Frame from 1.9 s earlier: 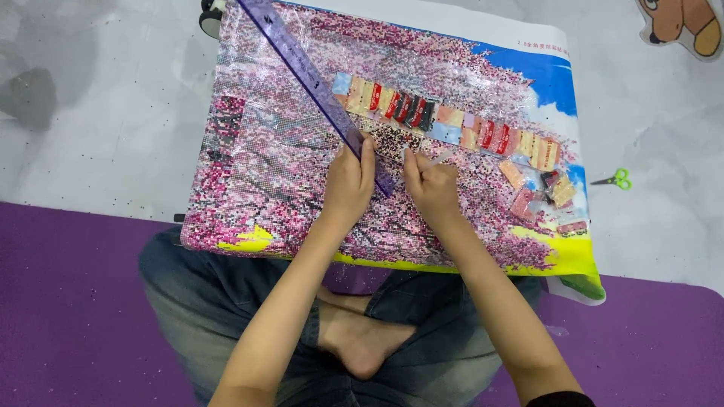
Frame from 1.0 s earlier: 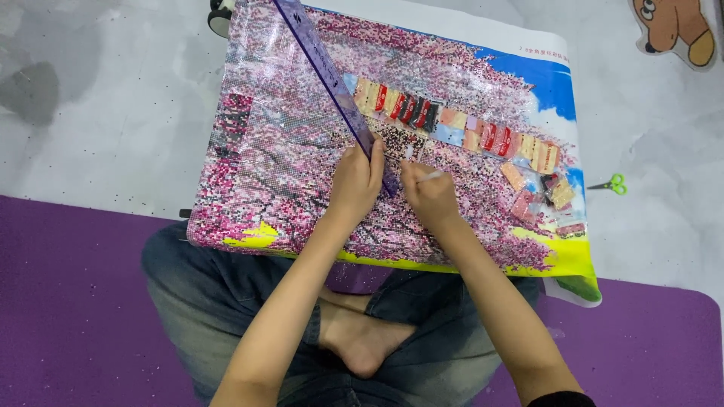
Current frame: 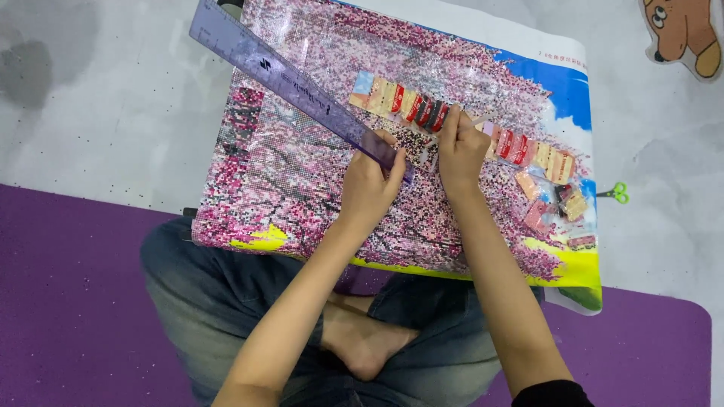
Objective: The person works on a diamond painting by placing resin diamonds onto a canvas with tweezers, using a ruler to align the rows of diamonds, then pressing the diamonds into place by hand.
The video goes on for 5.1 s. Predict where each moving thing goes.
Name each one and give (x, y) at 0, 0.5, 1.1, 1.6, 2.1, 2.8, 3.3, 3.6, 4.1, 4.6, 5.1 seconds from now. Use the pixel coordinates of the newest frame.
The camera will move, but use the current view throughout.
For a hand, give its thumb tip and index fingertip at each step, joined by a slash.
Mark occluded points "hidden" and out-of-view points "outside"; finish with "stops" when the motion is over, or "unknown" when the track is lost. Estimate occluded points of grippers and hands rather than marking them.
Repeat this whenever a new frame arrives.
translucent purple ruler: (296, 89) (301, 85) (306, 83) (343, 81) (349, 85) (355, 89) (350, 89) (349, 89) (345, 88) (346, 87) (353, 90)
thin white diamond applicator pen: (458, 128) (459, 129) (474, 153) (451, 170) (449, 171) (451, 169) (446, 171) (447, 170) (448, 170) (452, 170) (447, 173)
left hand: (402, 151)/(394, 146) (400, 151)/(400, 151) (399, 150)/(397, 156) (401, 151)/(401, 172) stops
right hand: (453, 107)/(440, 134) (457, 108)/(442, 135) (486, 123)/(451, 153) (440, 152)/(425, 185) (437, 158)/(424, 185) (443, 153)/(423, 184) (429, 156)/(418, 186) (432, 155)/(418, 184) (428, 157)/(420, 185) (437, 156)/(425, 183) (428, 157)/(421, 182)

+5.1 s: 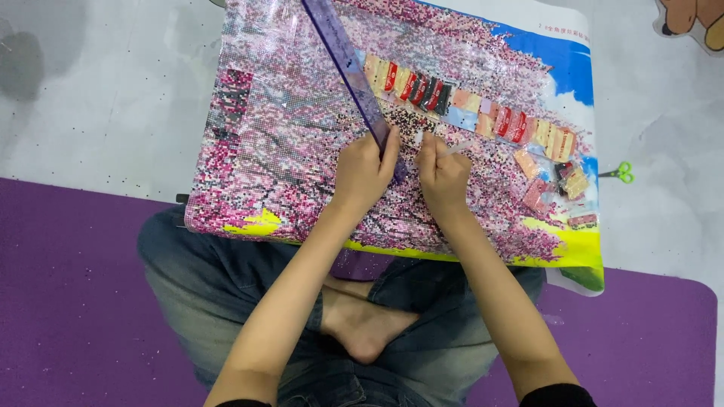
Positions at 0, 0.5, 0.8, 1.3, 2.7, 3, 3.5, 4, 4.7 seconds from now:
translucent purple ruler: (347, 66) (333, 63) (328, 62) (330, 60) (279, 67) (293, 60) (306, 62) (308, 63) (278, 76)
thin white diamond applicator pen: (446, 151) (449, 150) (448, 153) (446, 152) (465, 98) (469, 127) (458, 144) (459, 142) (468, 122)
left hand: (396, 129)/(397, 151) (393, 127)/(394, 147) (393, 126)/(395, 148) (394, 128)/(396, 150) (392, 120)/(390, 131) (397, 126)/(396, 144) (401, 134)/(398, 148) (403, 136)/(399, 147) (398, 130)/(392, 139)
right hand: (426, 135)/(419, 162) (432, 132)/(420, 163) (430, 133)/(420, 161) (428, 135)/(419, 161) (472, 76)/(445, 105) (480, 97)/(451, 131) (450, 125)/(433, 159) (447, 126)/(430, 157) (467, 100)/(444, 132)

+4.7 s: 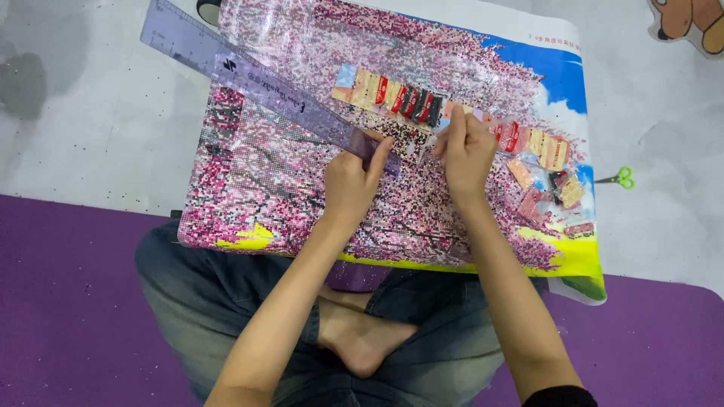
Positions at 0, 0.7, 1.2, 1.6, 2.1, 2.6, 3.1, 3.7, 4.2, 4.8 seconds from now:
thin white diamond applicator pen: (460, 131) (446, 120) (463, 133) (466, 151) (453, 159) (470, 143) (443, 114) (449, 115) (444, 116) (444, 120)
right hand: (458, 110)/(437, 142) (439, 98)/(424, 129) (473, 105)/(443, 137) (450, 138)/(435, 170) (437, 141)/(430, 173) (470, 120)/(445, 153) (437, 91)/(417, 122) (444, 95)/(424, 125) (437, 98)/(420, 124) (437, 98)/(421, 126)

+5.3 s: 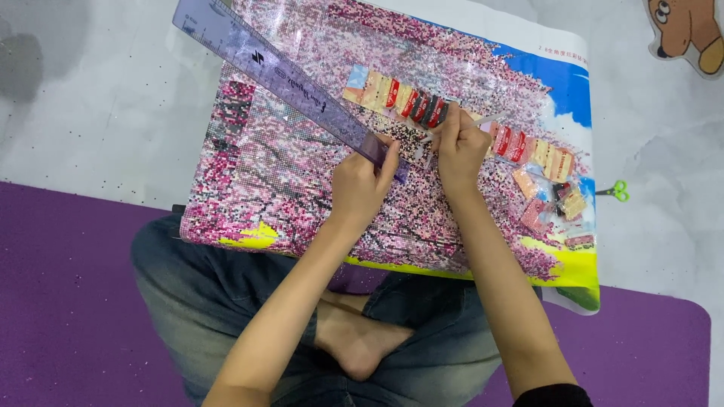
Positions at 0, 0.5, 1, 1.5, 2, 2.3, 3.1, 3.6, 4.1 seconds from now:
translucent purple ruler: (290, 86) (287, 86) (285, 87) (312, 76) (314, 80) (312, 80) (308, 80) (275, 95) (277, 89)
thin white diamond applicator pen: (456, 128) (454, 126) (479, 133) (469, 173) (454, 179) (470, 172) (462, 177) (467, 130) (454, 128)
left hand: (399, 145)/(393, 151) (397, 145)/(392, 151) (397, 146)/(393, 155) (410, 158)/(401, 169) (409, 158)/(404, 164) (408, 156)/(403, 161) (403, 153)/(399, 161) (402, 151)/(392, 153) (396, 146)/(389, 149)
right hand: (454, 108)/(433, 133) (449, 108)/(431, 137) (489, 109)/(455, 137) (457, 156)/(439, 188) (438, 164)/(436, 193) (455, 158)/(440, 187) (442, 162)/(436, 189) (461, 104)/(441, 140) (448, 110)/(432, 137)

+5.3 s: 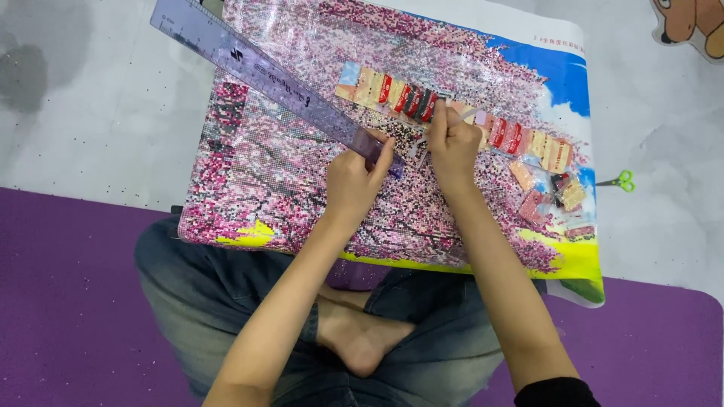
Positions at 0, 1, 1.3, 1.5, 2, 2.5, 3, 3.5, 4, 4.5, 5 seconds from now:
translucent purple ruler: (275, 83) (281, 86) (282, 86) (284, 84) (286, 83) (280, 85) (261, 127) (304, 78) (281, 128) (256, 141) (260, 135)
thin white diamond applicator pen: (446, 128) (465, 167) (457, 171) (439, 182) (462, 171) (472, 169) (464, 121) (455, 126) (463, 118) (439, 120) (464, 127)
left hand: (393, 143)/(386, 146) (400, 151)/(393, 153) (401, 150)/(393, 151) (401, 150)/(392, 151) (399, 152)/(392, 152) (397, 148)/(392, 148) (372, 131)/(371, 123) (397, 130)/(390, 149) (386, 131)/(383, 130) (365, 136)/(368, 127) (368, 140)/(374, 134)
right hand: (441, 102)/(427, 134) (450, 152)/(437, 187) (441, 157)/(435, 187) (426, 163)/(434, 191) (442, 156)/(436, 185) (457, 154)/(441, 180) (467, 99)/(441, 133) (456, 97)/(429, 136) (469, 93)/(439, 118) (430, 102)/(420, 137) (469, 103)/(441, 132)

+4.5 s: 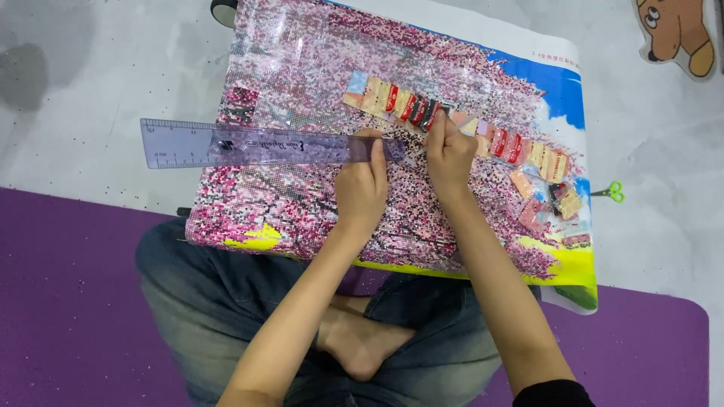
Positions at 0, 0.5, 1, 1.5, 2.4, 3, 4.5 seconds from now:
translucent purple ruler: (271, 147) (275, 141) (325, 98) (296, 108) (269, 159) (274, 149) (327, 87)
thin white diamond applicator pen: (448, 130) (471, 137) (475, 176) (456, 188) (469, 134) (446, 134) (460, 177)
left hand: (379, 145)/(381, 135) (381, 149)/(387, 143) (422, 165)/(410, 197) (398, 156)/(410, 157) (376, 143)/(377, 133) (378, 139)/(377, 130) (414, 159)/(408, 186)
right hand: (441, 113)/(429, 146) (477, 114)/(449, 142) (462, 156)/(447, 188) (437, 169)/(440, 197) (465, 114)/(443, 148) (433, 116)/(418, 146) (441, 161)/(440, 188)

